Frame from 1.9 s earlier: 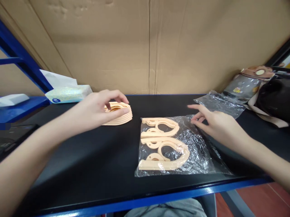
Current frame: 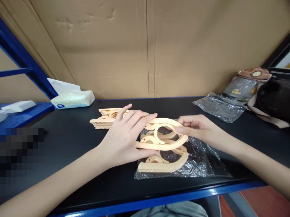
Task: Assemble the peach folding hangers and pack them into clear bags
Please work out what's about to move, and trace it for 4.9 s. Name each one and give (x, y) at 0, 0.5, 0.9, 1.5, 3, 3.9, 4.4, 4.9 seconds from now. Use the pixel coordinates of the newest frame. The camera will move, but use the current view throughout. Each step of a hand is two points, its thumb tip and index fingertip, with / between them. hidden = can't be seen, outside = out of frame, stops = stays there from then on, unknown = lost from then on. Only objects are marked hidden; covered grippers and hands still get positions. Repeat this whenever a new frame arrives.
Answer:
peach folding hanger: (162, 134) (166, 128) (165, 128) (212, 123) (170, 140) (169, 138) (167, 137) (164, 136)
clear plastic bag with peach hangers: (178, 154) (178, 154) (178, 154) (178, 154) (175, 151) (175, 149) (173, 149) (172, 149)
left hand: (160, 154)/(157, 117) (153, 142)/(152, 115) (154, 141)/(152, 118) (158, 154)/(155, 110) (162, 155)/(159, 128) unknown
right hand: (173, 131)/(178, 136) (179, 124)/(182, 131) (172, 143)/(166, 112) (211, 130)/(205, 106) (190, 145)/(183, 119) (189, 147)/(185, 127) (186, 147)/(183, 128) (183, 146)/(177, 127)

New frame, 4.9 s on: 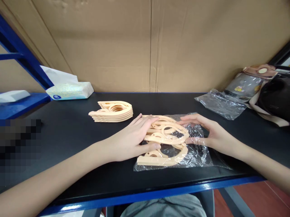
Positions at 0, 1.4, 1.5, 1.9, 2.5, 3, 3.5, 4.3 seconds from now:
peach folding hanger: (166, 131) (167, 134) (173, 134) (172, 131) (163, 127) (167, 129) (164, 127) (161, 129)
clear plastic bag with peach hangers: (174, 143) (178, 143) (180, 142) (186, 142) (186, 144) (183, 142) (171, 131) (167, 133)
left hand: (162, 147)/(164, 119) (173, 150)/(172, 124) (180, 155)/(178, 127) (183, 157)/(186, 133) (195, 164)/(192, 133) (202, 178)/(199, 147) (191, 147)/(211, 138) (186, 161)/(182, 158)
right hand: (185, 141)/(180, 122) (200, 123)/(201, 109) (198, 125)/(197, 112) (191, 118)/(184, 103) (184, 116)/(179, 102) (182, 108)/(175, 103) (176, 109)/(168, 104) (170, 123)/(159, 118)

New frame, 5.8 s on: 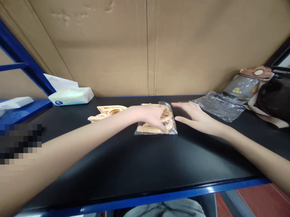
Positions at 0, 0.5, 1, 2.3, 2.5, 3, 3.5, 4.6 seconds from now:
peach folding hanger: (160, 118) (159, 102) stops
clear plastic bag with peach hangers: (157, 121) (160, 103) (162, 102) stops
clear plastic bag: (219, 106) (219, 106) (208, 121) (192, 143) (190, 142) (186, 141) (189, 149) (185, 154)
left hand: (169, 134)/(167, 113) (168, 110)/(168, 99) (177, 113)/(182, 102) (148, 126)/(152, 123) (145, 122)/(152, 118) (141, 121)/(146, 119) (145, 121)/(147, 120) (151, 188)/(157, 129)
right hand: (176, 119)/(171, 105) (191, 111)/(192, 102) (194, 114)/(187, 111) (171, 184)/(174, 181) (175, 183)/(171, 179) (173, 181)/(188, 191) (174, 201)/(180, 200) (191, 131)/(202, 141)

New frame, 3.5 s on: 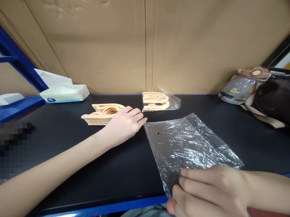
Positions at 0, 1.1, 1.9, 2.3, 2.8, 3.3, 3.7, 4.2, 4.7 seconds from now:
clear plastic bag: (187, 149) (183, 155) (177, 148) (177, 148) (174, 147) (169, 148) (169, 148) (165, 150) (165, 150)
left hand: (142, 120)/(144, 119) (146, 190)/(154, 129) (149, 183)/(153, 120) (147, 180)/(155, 119) (143, 182)/(150, 120) (140, 182)/(148, 119) (136, 180)/(149, 114) (106, 115)/(111, 98) (105, 116)/(109, 102)
right hand: (170, 205)/(176, 203) (189, 131)/(200, 141) (171, 150)/(156, 138) (174, 177)/(153, 141) (176, 165)/(159, 132) (198, 154)/(178, 124) (198, 154)/(178, 125) (193, 145)/(180, 129) (188, 124)/(180, 116)

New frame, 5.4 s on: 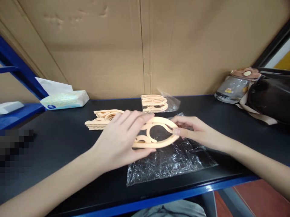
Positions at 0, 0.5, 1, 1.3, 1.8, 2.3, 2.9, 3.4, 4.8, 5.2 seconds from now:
peach folding hanger: (153, 133) (159, 136) (161, 132) (161, 131) (165, 135) (200, 115) (188, 126) (179, 129) (158, 131) (152, 132)
left hand: (154, 146)/(153, 118) (154, 153)/(156, 120) (149, 145)/(151, 117) (151, 143)/(151, 118) (157, 147)/(155, 120) (129, 124)/(140, 118) (132, 127)/(137, 125) (133, 129)/(137, 126) (147, 145)/(144, 120) (148, 146)/(144, 120)
right hand: (172, 132)/(170, 134) (171, 137)/(177, 140) (172, 132)/(174, 138) (172, 137)/(169, 129) (167, 155)/(162, 120) (200, 124)/(192, 103) (192, 139)/(181, 115) (182, 142)/(172, 116) (173, 134)/(167, 115) (167, 135)/(163, 118)

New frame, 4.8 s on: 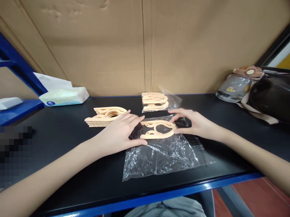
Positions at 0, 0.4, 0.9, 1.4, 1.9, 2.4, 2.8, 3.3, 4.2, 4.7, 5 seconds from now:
peach folding hanger: (158, 129) (152, 129) (149, 129) (149, 129) (148, 129) (149, 129) (156, 129) stops
peach folding hanger: (107, 113) (107, 113) (107, 113) (107, 113) (107, 113) (107, 113) (107, 113) (109, 112) (161, 129) (161, 131) (160, 128)
left hand: (148, 142)/(144, 117) (148, 143)/(145, 118) (148, 143)/(146, 118) (149, 143)/(145, 118) (138, 146)/(139, 114) (141, 144)/(141, 115) (115, 127)/(118, 103) (109, 121)/(110, 106) (156, 148)/(155, 111) (153, 153)/(154, 107) (152, 145)/(155, 110)
right hand: (173, 132)/(168, 113) (167, 133)/(164, 116) (169, 135)/(163, 119) (170, 134)/(164, 117) (174, 140)/(162, 118) (175, 137)/(162, 118) (183, 117)/(174, 114) (182, 117)/(175, 117) (172, 131)/(178, 136) (174, 133)/(175, 136) (174, 132)/(176, 136)

